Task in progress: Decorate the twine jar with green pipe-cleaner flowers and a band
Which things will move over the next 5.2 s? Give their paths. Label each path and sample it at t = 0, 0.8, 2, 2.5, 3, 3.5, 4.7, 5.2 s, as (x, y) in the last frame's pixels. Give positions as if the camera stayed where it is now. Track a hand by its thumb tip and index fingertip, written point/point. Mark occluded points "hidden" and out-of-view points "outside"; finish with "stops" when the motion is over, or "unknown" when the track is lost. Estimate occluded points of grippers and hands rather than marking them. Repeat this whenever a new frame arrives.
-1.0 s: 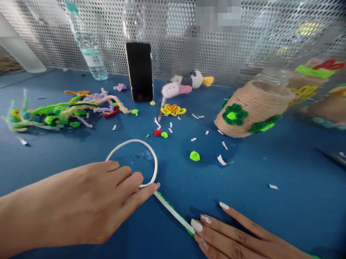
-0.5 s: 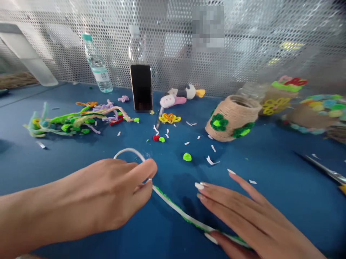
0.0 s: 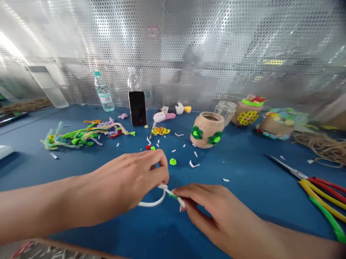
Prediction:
long green pipe cleaner: (174, 196) (211, 216) (237, 228) (239, 229) hidden hidden (229, 214) outside
thin white tape roll: (151, 194) (177, 200) (186, 192) (179, 195) (178, 209) (165, 165) (137, 156) (128, 162)
left hand: (150, 178)/(162, 188) (183, 188)/(188, 193) (201, 183)/(204, 194) (194, 184)/(198, 191) (190, 201)/(194, 209) (182, 168)/(181, 178) (142, 144)/(154, 140) (195, 181)/(201, 186)
right hand: (185, 203)/(170, 203) (198, 198)/(202, 201) (216, 191)/(225, 205) (215, 198)/(224, 207) (218, 216)/(229, 220) unknown

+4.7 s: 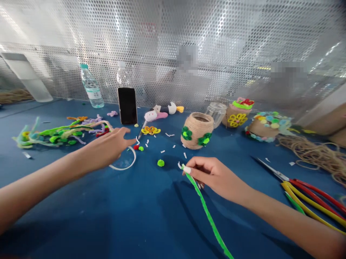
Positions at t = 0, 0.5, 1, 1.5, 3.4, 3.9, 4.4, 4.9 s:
long green pipe cleaner: (211, 220) outside (217, 207) (223, 202) (148, 187) (149, 187) (150, 175) (144, 159)
thin white tape roll: (122, 157) (112, 162) stops
left hand: (127, 144)/(141, 140) (177, 186)/(183, 192) (167, 164)/(159, 167) (123, 137)/(119, 138) unknown
right hand: (184, 168)/(189, 178) (177, 195)/(190, 201) (204, 203)/(190, 190) (236, 232)/(223, 229) (206, 198)/(204, 194) (207, 198)/(204, 194) (213, 195)/(200, 182) (209, 191)/(207, 191)

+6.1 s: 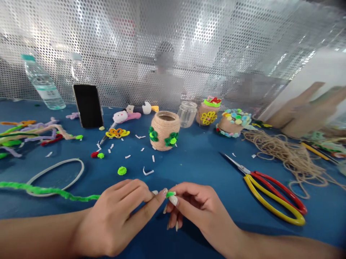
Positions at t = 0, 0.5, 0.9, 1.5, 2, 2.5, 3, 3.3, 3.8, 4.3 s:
long green pipe cleaner: (59, 192) (60, 193) (61, 191) (62, 193) (64, 190) (67, 185) (65, 189) (68, 189) (67, 189) (65, 191)
left hand: (151, 206)/(167, 197) (160, 202)/(166, 200) (161, 199)/(165, 201) (163, 203)/(164, 205) (164, 212)/(164, 208) (161, 209)/(166, 203) (161, 204)/(169, 196) (157, 200)/(167, 199) (157, 204)/(168, 198) (160, 204)/(168, 200)
right hand: (169, 197)/(167, 206) (166, 203)/(166, 217) (166, 202)/(162, 221) (167, 203)/(162, 223) (165, 208)/(166, 231) (165, 206)/(165, 226) (166, 206)/(166, 215) (168, 201)/(169, 212) stops

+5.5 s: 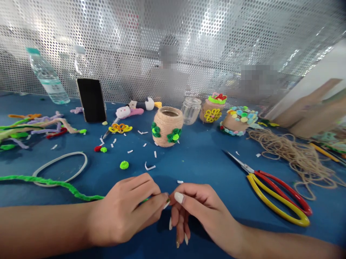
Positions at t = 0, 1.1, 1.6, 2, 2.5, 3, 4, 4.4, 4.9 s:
long green pipe cleaner: (66, 186) (69, 181) (68, 185) (65, 183) (56, 183) (57, 184) (41, 190) (24, 140) hidden
white tape backing strip: hidden hidden hidden hidden hidden (168, 201) (162, 192) (82, 63) hidden
left hand: (161, 202)/(166, 201) (155, 195)/(172, 189) (157, 201)/(173, 189) (162, 206)/(175, 193) (159, 202)/(174, 191) (160, 198)/(173, 184) (153, 169)/(161, 160) unknown
right hand: (172, 193)/(174, 219) (168, 198)/(164, 206) (169, 197)/(172, 207) (175, 210)/(184, 219) (171, 208)/(180, 221) (170, 207)/(175, 216) (170, 198)/(174, 207) (174, 198)/(175, 206) unknown

